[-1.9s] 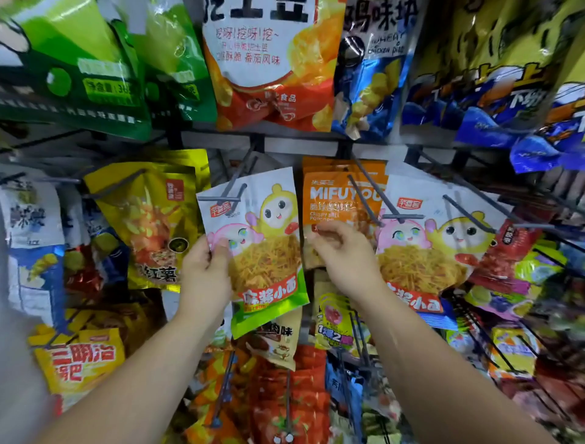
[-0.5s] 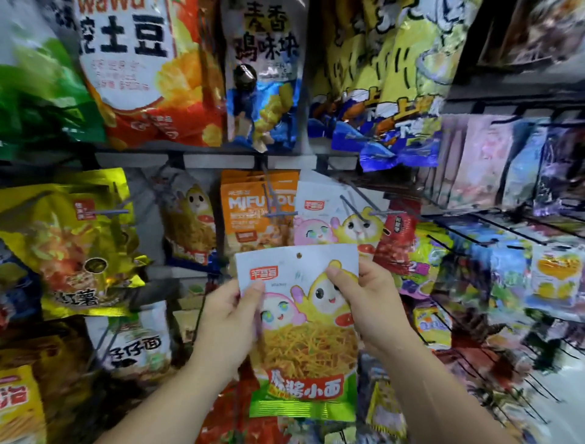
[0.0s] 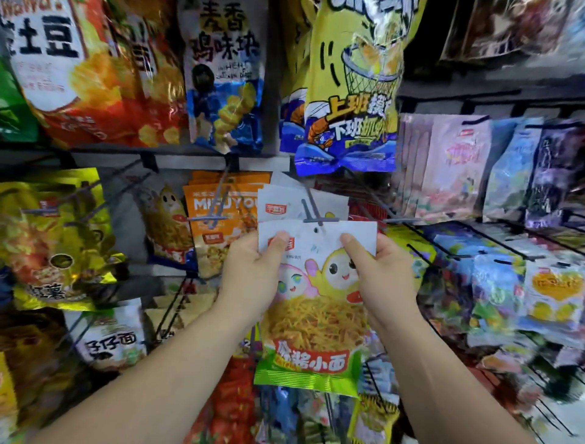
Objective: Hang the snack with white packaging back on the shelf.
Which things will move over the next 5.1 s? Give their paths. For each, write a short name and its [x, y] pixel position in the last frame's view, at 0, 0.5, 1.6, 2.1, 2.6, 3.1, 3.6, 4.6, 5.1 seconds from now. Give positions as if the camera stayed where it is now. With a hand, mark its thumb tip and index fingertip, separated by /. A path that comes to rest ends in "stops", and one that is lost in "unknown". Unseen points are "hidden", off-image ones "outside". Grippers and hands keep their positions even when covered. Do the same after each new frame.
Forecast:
white noodle snack packet with green bottom: [314, 307] [308, 296] [296, 262] stops
white noodle snack packet with blue bottom: [165, 220] [165, 220] [165, 220] [165, 220] [168, 216] [164, 239] [157, 277] [125, 326] [259, 333]
left hand: [282, 231]/[298, 231] [276, 220]/[285, 219] [275, 240]/[260, 249] [184, 252]/[176, 257] [132, 225]/[130, 215] [113, 235]/[112, 223] [103, 244]/[90, 231] [22, 290]/[23, 313] [208, 283]/[221, 275]
right hand: [345, 230]/[342, 240] [335, 222]/[331, 228] [311, 245]/[351, 220] [198, 276]/[201, 264] [158, 208]/[193, 193] [161, 208]/[155, 222] [143, 238]/[131, 261] [131, 273]/[145, 304] [286, 277]/[281, 267]

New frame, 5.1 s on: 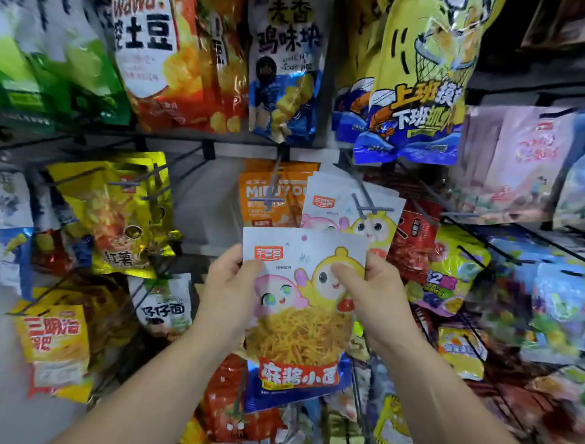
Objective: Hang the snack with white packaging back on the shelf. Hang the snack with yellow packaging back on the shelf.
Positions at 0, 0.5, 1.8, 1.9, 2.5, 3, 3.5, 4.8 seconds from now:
white noodle snack packet with blue bottom: [300, 316] [348, 291] [342, 261] [344, 262] [335, 266] [341, 260] [342, 259] [348, 253]
left hand: [259, 261]/[273, 255] [325, 228]/[334, 221] [332, 223]/[303, 200] [332, 224]/[306, 202] [319, 215]/[321, 206] [325, 221]/[319, 218] [319, 278]/[308, 264] [213, 335]/[216, 322]
right hand: [333, 263]/[329, 253] [396, 230]/[384, 237] [364, 218]/[379, 205] [363, 216]/[379, 203] [362, 209]/[394, 176] [341, 261]/[376, 214] [333, 284]/[358, 240] [269, 330]/[278, 334]

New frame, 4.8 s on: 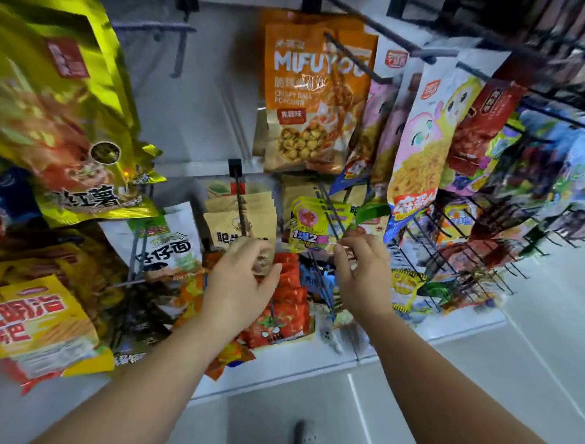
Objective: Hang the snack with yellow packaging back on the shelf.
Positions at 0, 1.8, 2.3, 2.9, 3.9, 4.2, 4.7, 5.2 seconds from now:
yellow candy pouch: [318, 224] [327, 251] [348, 287] [350, 339] [489, 320] [545, 300] outside outside
yellow candy pouch: hidden hidden hidden hidden hidden [478, 319] [530, 277] [512, 234]
left hand: [277, 265]/[272, 250] [316, 231]/[305, 226] [328, 257]/[323, 267] [333, 301]/[326, 309] [445, 282]/[426, 289] [475, 263]/[482, 266] [537, 221]/[535, 229] [496, 194]/[506, 204]
right hand: [338, 245]/[339, 246] [346, 228]/[347, 231] [361, 256]/[371, 267] [368, 303]/[379, 317] [458, 282]/[481, 298] [493, 255]/[516, 276] [544, 222]/[559, 240] [565, 175]/[567, 184]

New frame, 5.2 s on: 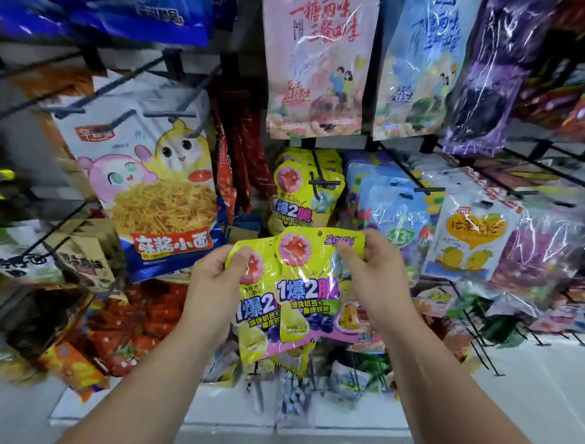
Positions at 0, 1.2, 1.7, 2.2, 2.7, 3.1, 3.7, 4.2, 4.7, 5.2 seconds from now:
yellow candy pouch: [315, 286] [309, 213] [298, 192] [302, 179] [302, 179] [302, 179] hidden hidden hidden hidden
yellow candy pouch: [256, 298] [239, 280] [253, 286] [271, 291] [310, 261] [312, 247] [304, 211] [313, 174] stops
yellow candy pouch: hidden hidden [276, 233] [265, 230] [247, 273] [241, 276] [250, 275] [279, 271] [314, 246] [315, 247]
left hand: [245, 248]/[258, 261] [217, 230]/[227, 252] [236, 238]/[246, 245] [261, 235]/[261, 243] [240, 224]/[255, 232] [230, 230]/[240, 246] [237, 227]/[249, 242] [265, 222]/[278, 228] [289, 196]/[297, 214] [292, 195]/[298, 214]
right hand: [337, 237]/[342, 249] [329, 189]/[326, 199] [326, 189]/[338, 162] [284, 263]/[298, 246] [334, 220]/[334, 231] [334, 203]/[342, 222] [331, 189]/[344, 210] [326, 216]/[329, 211] [334, 200]/[347, 199] [336, 202]/[347, 197]

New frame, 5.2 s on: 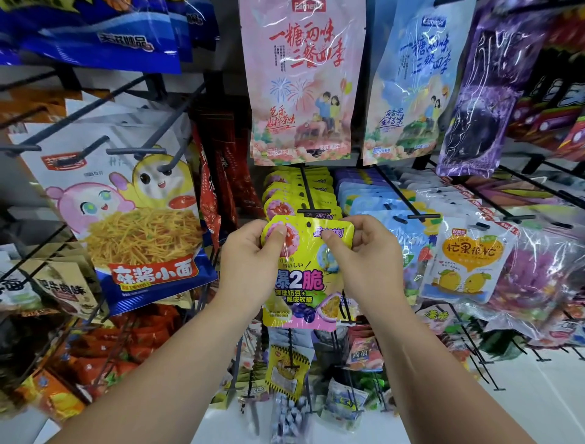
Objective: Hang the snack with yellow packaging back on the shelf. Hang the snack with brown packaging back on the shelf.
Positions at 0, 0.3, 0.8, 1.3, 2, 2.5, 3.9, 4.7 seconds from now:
yellow candy pouch: [306, 272] [300, 262] [297, 244] [288, 249] stops
tan beef-flavor snack packet: [57, 289] [57, 289] [57, 289] [57, 289] [57, 289] [56, 285] [65, 310] [48, 331]
left hand: [280, 221]/[287, 240] [277, 216]/[276, 239] [284, 231]/[276, 236] [202, 315]/[201, 325] outside outside [13, 286]/[25, 272] outside
right hand: [327, 227]/[338, 221] [318, 245]/[335, 219] [305, 275]/[316, 233] [223, 310]/[229, 297] outside/[2, 298] [28, 292]/[70, 260] [59, 288]/[58, 286] [41, 293]/[43, 292]

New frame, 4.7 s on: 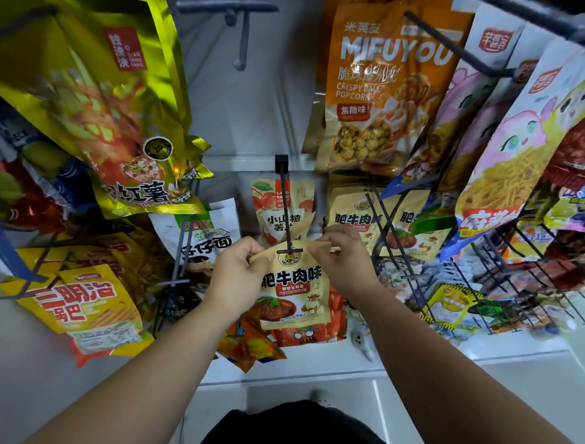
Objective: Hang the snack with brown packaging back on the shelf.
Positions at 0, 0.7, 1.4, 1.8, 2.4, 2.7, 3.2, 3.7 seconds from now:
tan beef-flavor snack packet: [292, 284] [297, 318] [349, 343] [408, 354] [384, 354] [375, 363] [367, 361] [365, 345]
tan beef-flavor snack packet: hidden hidden hidden [492, 311] [398, 320] [341, 326] [313, 355] [313, 349]
left hand: [268, 254]/[266, 263] [283, 275]/[272, 284] [354, 302]/[350, 314] [409, 310]/[403, 316] [374, 312]/[388, 312] [352, 317]/[361, 316] [319, 318]/[334, 315] [314, 305]/[326, 305]
right hand: [310, 247]/[314, 245] [327, 285]/[346, 296] [406, 314]/[409, 290] [459, 324]/[464, 326] [439, 319]/[445, 330] [425, 327]/[431, 343] [401, 317]/[431, 359] [406, 312]/[398, 315]

